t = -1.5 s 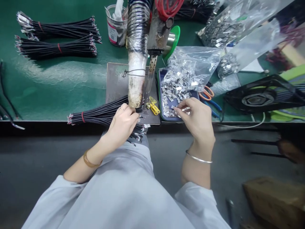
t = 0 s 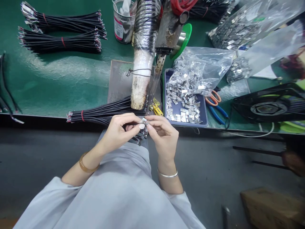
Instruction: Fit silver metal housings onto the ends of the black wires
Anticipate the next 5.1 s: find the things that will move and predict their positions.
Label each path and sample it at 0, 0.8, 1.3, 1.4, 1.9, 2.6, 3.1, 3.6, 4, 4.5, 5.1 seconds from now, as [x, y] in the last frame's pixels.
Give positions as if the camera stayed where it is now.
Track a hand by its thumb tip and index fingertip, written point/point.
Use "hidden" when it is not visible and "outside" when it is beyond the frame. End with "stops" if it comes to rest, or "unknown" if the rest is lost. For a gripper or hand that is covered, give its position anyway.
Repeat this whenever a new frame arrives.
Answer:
black wire: [131, 124] [130, 124] [132, 128] [132, 128] [131, 122] [130, 120] stops
silver metal housing: [144, 121] [145, 122] [146, 121] [146, 120] [147, 122] [147, 117] [147, 115] [148, 116] [148, 115] [148, 117] [149, 114]
left hand: [144, 125]/[143, 130] [143, 124]/[142, 130] [142, 126]/[142, 132] [142, 126]/[144, 130] [142, 123]/[143, 126] [143, 120]/[145, 123] [142, 117]/[145, 121] [144, 120]/[147, 122] [142, 119]/[146, 119] [142, 121]/[147, 122] [142, 119]/[147, 121]
right hand: [146, 124]/[145, 125] [145, 125]/[144, 126] [149, 126]/[145, 128] [148, 126]/[145, 129] [151, 130]/[149, 129] [150, 125]/[149, 127] [149, 120]/[146, 124] [148, 124]/[148, 128] [147, 118]/[147, 120] [179, 129]/[182, 125] [149, 118]/[150, 121]

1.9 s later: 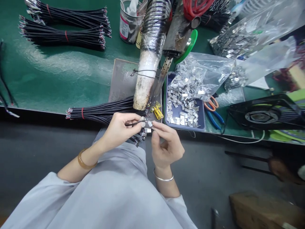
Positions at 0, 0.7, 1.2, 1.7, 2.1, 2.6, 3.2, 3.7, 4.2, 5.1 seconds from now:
black wire: [132, 122] [131, 120] [132, 117] [133, 119] [133, 119] [133, 121] [133, 119] [136, 129] [131, 125] [134, 120]
silver metal housing: [149, 123] [149, 118] [148, 117] [150, 117] [149, 116] [150, 118] [151, 115] [150, 126] [146, 123] [150, 117]
left hand: [143, 123]/[144, 127] [144, 121]/[146, 124] [144, 117]/[147, 122] [145, 121]/[148, 123] [144, 120]/[148, 120] [144, 122]/[148, 123] [144, 119]/[148, 122] [144, 126]/[148, 130] [143, 125]/[145, 131] [144, 120]/[144, 125]
right hand: [152, 131]/[150, 130] [150, 126]/[150, 128] [150, 121]/[148, 125] [149, 125]/[149, 129] [148, 119]/[149, 121] [181, 132]/[184, 128] [151, 119]/[151, 122] [152, 120]/[155, 125] [147, 127]/[144, 125] [151, 122]/[152, 126]

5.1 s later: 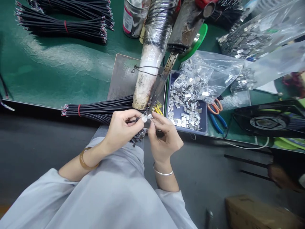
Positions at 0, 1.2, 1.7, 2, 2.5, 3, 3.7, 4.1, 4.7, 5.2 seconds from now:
black wire: [132, 119] [123, 126] hidden hidden hidden hidden hidden hidden hidden hidden
black wire: hidden hidden hidden hidden [129, 113] [131, 123] [129, 118] [131, 122] [129, 117] [132, 116]
silver metal housing: hidden hidden hidden hidden [186, 110] [157, 121] [148, 122] [148, 121] [146, 118] [148, 115]
left hand: [143, 120]/[143, 125] [134, 121]/[129, 127] [136, 111]/[125, 117] [129, 104]/[131, 106] [136, 115]/[135, 119] [139, 122]/[141, 125] [141, 122]/[141, 126] [140, 126]/[140, 131] [143, 120]/[144, 124] [142, 116]/[145, 121]
right hand: [150, 122]/[151, 127] [193, 119]/[197, 119] [177, 106]/[175, 109] [179, 106]/[175, 110] [186, 108]/[187, 113] [158, 125]/[157, 127] [153, 129]/[153, 131] [152, 129]/[153, 130] [147, 127]/[147, 131] [149, 123]/[148, 130]

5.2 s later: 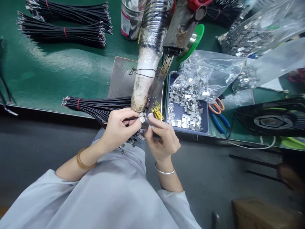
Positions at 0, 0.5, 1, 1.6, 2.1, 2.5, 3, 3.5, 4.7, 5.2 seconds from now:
black wire: [131, 118] [131, 120] [130, 121] [131, 120] [130, 122] [132, 131] [129, 128] [128, 122] [132, 124] [132, 126]
silver metal housing: [147, 117] [148, 117] [147, 119] [147, 117] [147, 120] [147, 128] [142, 128] [147, 121] [146, 117] [146, 118]
left hand: [141, 118]/[144, 123] [140, 120]/[145, 125] [141, 121]/[145, 124] [141, 120]/[144, 126] [141, 121]/[146, 126] [139, 127]/[141, 135] [136, 127]/[137, 134] [138, 122]/[141, 129] [139, 119]/[144, 123] [138, 120]/[143, 125]
right hand: [149, 125]/[147, 132] [149, 128]/[148, 136] [147, 125]/[147, 129] [149, 124]/[149, 127] [147, 126]/[146, 131] [150, 121]/[152, 127] [143, 129]/[141, 132] [154, 127]/[155, 127] [148, 121]/[147, 125] [146, 123]/[147, 130]

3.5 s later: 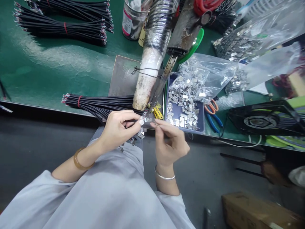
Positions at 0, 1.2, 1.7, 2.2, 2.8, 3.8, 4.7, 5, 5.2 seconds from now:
black wire: [130, 121] [133, 123] [133, 124] [125, 133] hidden hidden hidden hidden hidden
silver metal housing: [148, 120] [148, 116] [148, 117] [137, 130] hidden hidden hidden hidden hidden
black wire: hidden hidden hidden hidden [126, 116] [127, 121] [130, 124] [131, 124] [129, 122]
silver metal housing: hidden hidden hidden hidden hidden [174, 115] [151, 121] [148, 125] [146, 125]
left hand: [140, 120]/[142, 128] [140, 117]/[145, 122] [140, 119]/[144, 124] [137, 133]/[138, 135] [133, 118]/[137, 121] [140, 125]/[138, 127] [141, 128]/[139, 132] [141, 127]/[138, 132] [142, 124]/[141, 127]
right hand: [155, 126]/[156, 126] [150, 120]/[149, 123] [148, 122]/[149, 128] [197, 132]/[197, 127] [180, 108]/[181, 110] [175, 115]/[179, 119] [156, 124]/[156, 126] [152, 129]/[153, 130] [152, 129]/[151, 131]

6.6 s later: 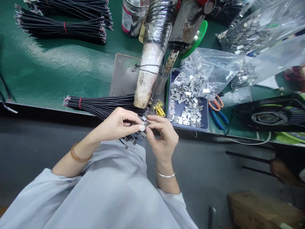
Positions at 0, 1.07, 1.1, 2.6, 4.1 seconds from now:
black wire: [131, 123] [131, 117] [131, 116] [134, 116] [136, 120]
silver metal housing: [144, 119] [149, 118] [148, 118] [150, 114] [152, 121]
left hand: [146, 128]/[145, 132] [145, 120]/[145, 123] [144, 120]/[145, 124] [146, 116]/[149, 121] [145, 121]/[149, 126]
right hand: [146, 126]/[145, 128] [149, 125]/[150, 128] [149, 125]/[150, 128] [149, 118]/[149, 121] [154, 123]/[157, 125]

